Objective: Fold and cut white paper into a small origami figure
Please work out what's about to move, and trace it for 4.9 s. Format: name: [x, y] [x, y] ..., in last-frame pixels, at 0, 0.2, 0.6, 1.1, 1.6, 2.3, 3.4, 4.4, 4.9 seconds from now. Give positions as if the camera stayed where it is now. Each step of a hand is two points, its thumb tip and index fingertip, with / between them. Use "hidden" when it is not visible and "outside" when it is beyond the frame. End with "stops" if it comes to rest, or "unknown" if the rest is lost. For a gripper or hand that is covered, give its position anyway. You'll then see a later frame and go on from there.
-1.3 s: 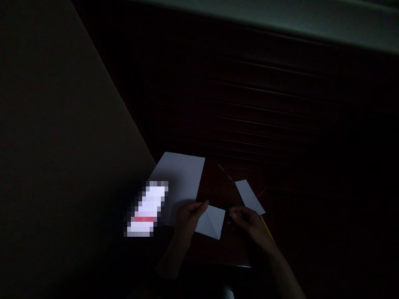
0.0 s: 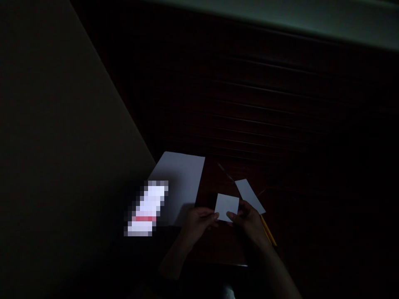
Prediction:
folded white paper: [227, 208] [229, 222] [229, 224] [226, 205] [221, 212] [226, 221] [226, 216] [224, 210] [225, 212]
left hand: [218, 214]/[218, 216] [221, 222]/[220, 225] [219, 217]/[220, 219] [212, 204]/[215, 211] [210, 205]/[213, 212] [218, 211]/[220, 221] [227, 227]/[226, 221] [222, 221]/[219, 216] [222, 223]/[220, 217]
right hand: [231, 213]/[233, 202] [230, 214]/[235, 199] [232, 214]/[233, 217] [237, 211]/[232, 205] [233, 220]/[232, 193] [234, 209]/[237, 220] [236, 207]/[236, 211] [229, 223]/[230, 204] [233, 226]/[234, 209]

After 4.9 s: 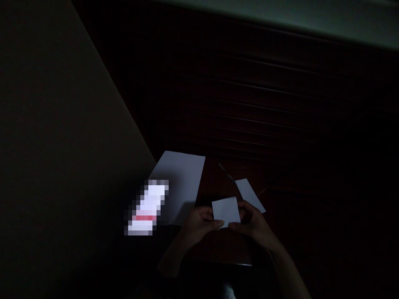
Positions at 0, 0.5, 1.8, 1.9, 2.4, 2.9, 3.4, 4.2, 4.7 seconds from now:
folded white paper: [226, 212] [222, 208] [221, 206] [223, 205] [228, 201] [227, 206] [218, 203] [228, 211] [226, 219]
left hand: [222, 223]/[220, 217] [219, 218]/[216, 214] [224, 221]/[217, 203] [223, 221]/[216, 205] [217, 218]/[211, 206] [222, 218]/[221, 223] [216, 213]/[213, 220] [216, 212]/[220, 215] [219, 216]/[219, 218]
right hand: [233, 226]/[234, 209] [244, 216]/[245, 204] [233, 213]/[234, 225] [235, 212]/[236, 224] [240, 210]/[242, 221] [230, 219]/[231, 206] [243, 210]/[245, 199] [237, 215]/[238, 212] [232, 220]/[235, 206]

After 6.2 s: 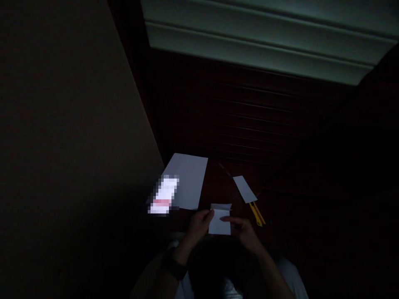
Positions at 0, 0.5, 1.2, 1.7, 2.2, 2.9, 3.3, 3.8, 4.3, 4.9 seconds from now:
folded white paper: [220, 219] [217, 226] [227, 216] [227, 214] [227, 214] [225, 212] [226, 212] [226, 214] [227, 217] [227, 221]
left hand: [215, 211]/[213, 222] [210, 219]/[211, 216] [218, 220]/[218, 214] [226, 227]/[222, 214] [226, 229]/[223, 214] [224, 222]/[222, 215] [222, 221]/[216, 206] [219, 220]/[217, 213] [220, 220]/[219, 218] [221, 223]/[220, 220]
right hand: [227, 229]/[222, 220] [223, 237]/[220, 227] [235, 229]/[228, 228] [236, 231]/[229, 227] [235, 226]/[228, 226] [234, 219]/[230, 221] [232, 218]/[231, 214] [233, 220]/[231, 220] [231, 222]/[231, 218] [230, 225]/[229, 219]

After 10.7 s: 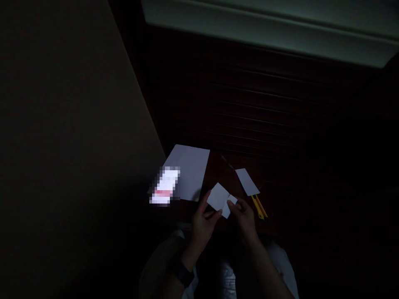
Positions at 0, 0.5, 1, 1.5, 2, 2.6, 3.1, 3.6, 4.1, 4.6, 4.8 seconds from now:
folded white paper: [221, 200] [221, 201] [223, 201] [221, 191] stops
left hand: [220, 211]/[209, 192] [222, 192]/[221, 187] [219, 190]/[219, 192] [217, 181]/[218, 183] [221, 182]/[221, 184] [220, 184]/[221, 188] [221, 182]/[221, 185] [220, 182]/[220, 185] stops
right hand: [233, 202]/[233, 198] [228, 191]/[224, 178] [225, 187]/[222, 179] [228, 181]/[227, 179] [230, 183]/[228, 180] [230, 183]/[227, 181] [230, 182]/[227, 178] [229, 181]/[226, 179] [228, 185]/[226, 182] stops

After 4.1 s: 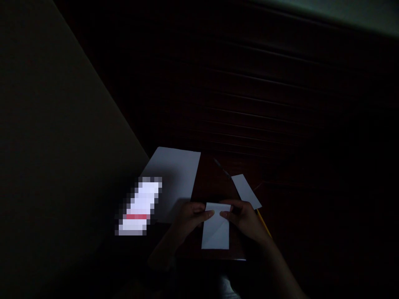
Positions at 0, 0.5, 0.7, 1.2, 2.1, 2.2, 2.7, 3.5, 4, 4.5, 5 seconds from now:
folded white paper: [216, 226] [216, 227] [216, 226] [214, 236] [213, 238] [214, 240] [208, 243] [208, 238] [211, 233] [222, 241] [232, 237]
left hand: [213, 211]/[214, 214] [213, 212]/[213, 216] [212, 211]/[212, 215] [216, 218]/[212, 225] [213, 221]/[210, 225] [214, 220]/[209, 227] [213, 211]/[206, 223] [212, 207]/[209, 219] [212, 206]/[213, 210] [215, 215]/[218, 219] [211, 215]/[215, 219]
right hand: [224, 212]/[221, 205] [224, 213]/[221, 206] [224, 213]/[221, 205] [215, 214]/[213, 215] [220, 212]/[221, 217] [219, 213]/[221, 218] [219, 217]/[219, 222] [222, 214]/[221, 218] [223, 210]/[222, 219] [223, 209]/[224, 221] [232, 206]/[234, 215]

